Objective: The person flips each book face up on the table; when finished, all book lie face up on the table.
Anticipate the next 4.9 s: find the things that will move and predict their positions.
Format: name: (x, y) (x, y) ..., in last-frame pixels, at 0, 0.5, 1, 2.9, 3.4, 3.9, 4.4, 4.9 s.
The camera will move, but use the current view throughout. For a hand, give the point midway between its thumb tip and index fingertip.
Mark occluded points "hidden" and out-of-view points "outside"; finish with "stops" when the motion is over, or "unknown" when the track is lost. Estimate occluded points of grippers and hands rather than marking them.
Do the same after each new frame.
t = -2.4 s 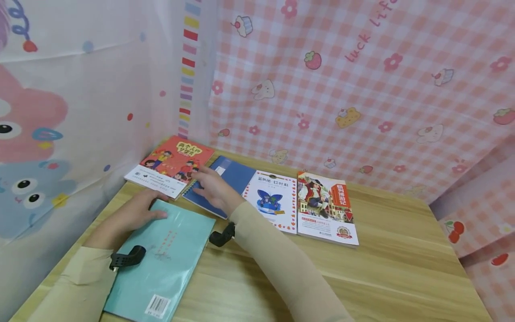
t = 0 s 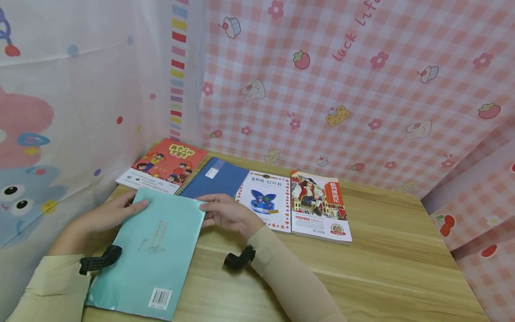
teal book with orange title oval: (150, 247) (170, 226) (187, 211) (206, 187) (213, 187) (214, 184) (212, 185) (204, 186)
left hand: (154, 194) (154, 204) (153, 207) unknown
right hand: (197, 203) (214, 188) (231, 178) (250, 166) (254, 165) (255, 167) (253, 170) (249, 176)

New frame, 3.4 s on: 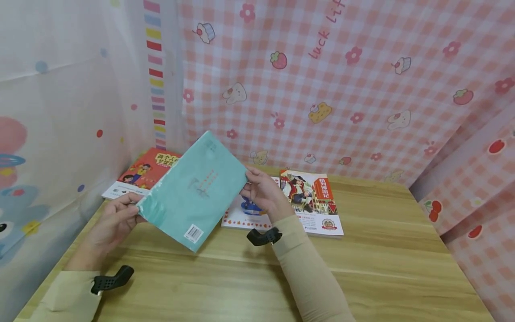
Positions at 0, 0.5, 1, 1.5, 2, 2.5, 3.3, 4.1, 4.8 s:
teal book with orange title oval: (196, 191) (197, 189) (195, 190) (187, 191) (192, 199) (199, 193) (194, 191) (205, 190) (214, 189)
left hand: (147, 200) (148, 198) (149, 198) (138, 191) (142, 191) (157, 196) (168, 200) (179, 211) (186, 208)
right hand: (241, 167) (242, 170) (241, 173) (237, 179) (236, 182) (242, 177) (240, 176) (240, 170) (243, 167)

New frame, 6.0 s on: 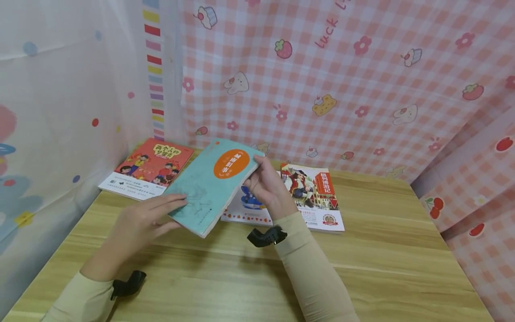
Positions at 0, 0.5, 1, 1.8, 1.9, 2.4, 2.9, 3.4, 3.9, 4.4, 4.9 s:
teal book with orange title oval: (211, 185) (210, 186) (209, 190) (206, 192) (206, 191) (200, 180) (197, 178) (191, 189) (185, 186) (181, 185) (173, 200)
left hand: (187, 211) (173, 194) (166, 192) (167, 197) (167, 196) (163, 190) (162, 191) (159, 188) (156, 183) (150, 182) (145, 196)
right hand: (249, 152) (252, 151) (252, 152) (249, 155) (249, 155) (242, 154) (235, 159) (228, 163) (222, 165) (219, 168) (209, 179)

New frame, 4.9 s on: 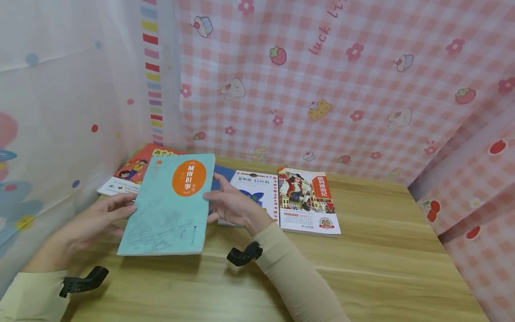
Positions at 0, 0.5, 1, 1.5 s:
teal book with orange title oval: (171, 203) (157, 215) (138, 231) hidden
left hand: (143, 199) (129, 204) (109, 212) unknown
right hand: (206, 182) (191, 197) (175, 213) unknown

